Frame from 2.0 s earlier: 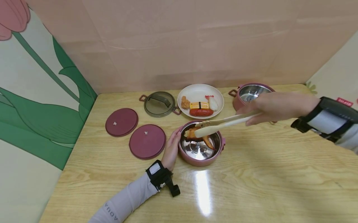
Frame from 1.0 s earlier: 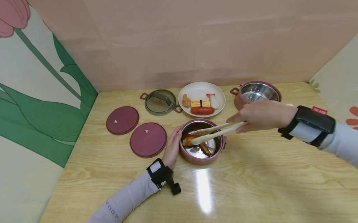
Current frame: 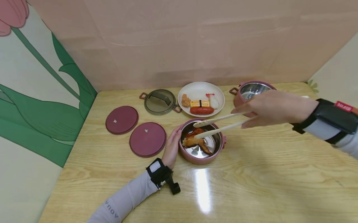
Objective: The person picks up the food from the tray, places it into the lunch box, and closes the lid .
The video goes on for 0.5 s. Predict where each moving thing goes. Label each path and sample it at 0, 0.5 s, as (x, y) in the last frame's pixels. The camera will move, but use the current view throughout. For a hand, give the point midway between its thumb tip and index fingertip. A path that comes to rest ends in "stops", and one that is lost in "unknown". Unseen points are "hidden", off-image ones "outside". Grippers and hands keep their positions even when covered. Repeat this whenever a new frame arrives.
cream food tongs: (223, 124) (225, 111)
right hand: (245, 123) (249, 113)

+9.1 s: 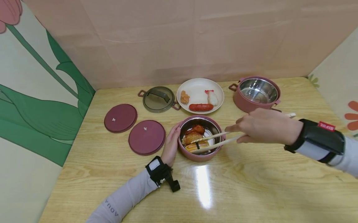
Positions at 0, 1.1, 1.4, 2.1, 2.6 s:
cream food tongs: (220, 139) (224, 136) (229, 131) (245, 112) (251, 100)
pink round steel-lined lunch box: (200, 138) (200, 138) (200, 138) (191, 136) (185, 135)
right hand: (242, 140) (251, 136) (258, 132) (270, 115) (275, 103)

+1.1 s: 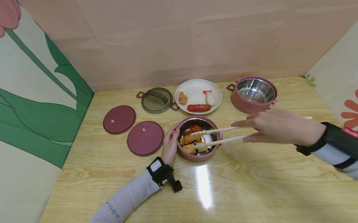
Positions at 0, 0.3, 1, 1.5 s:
cream food tongs: (222, 136) (226, 131) (241, 112) (248, 100)
pink round steel-lined lunch box: (198, 138) (198, 138) (189, 136) (183, 135)
left hand: (188, 125) (186, 125) (178, 124) (173, 124)
right hand: (248, 135) (254, 131) (266, 115) (271, 103)

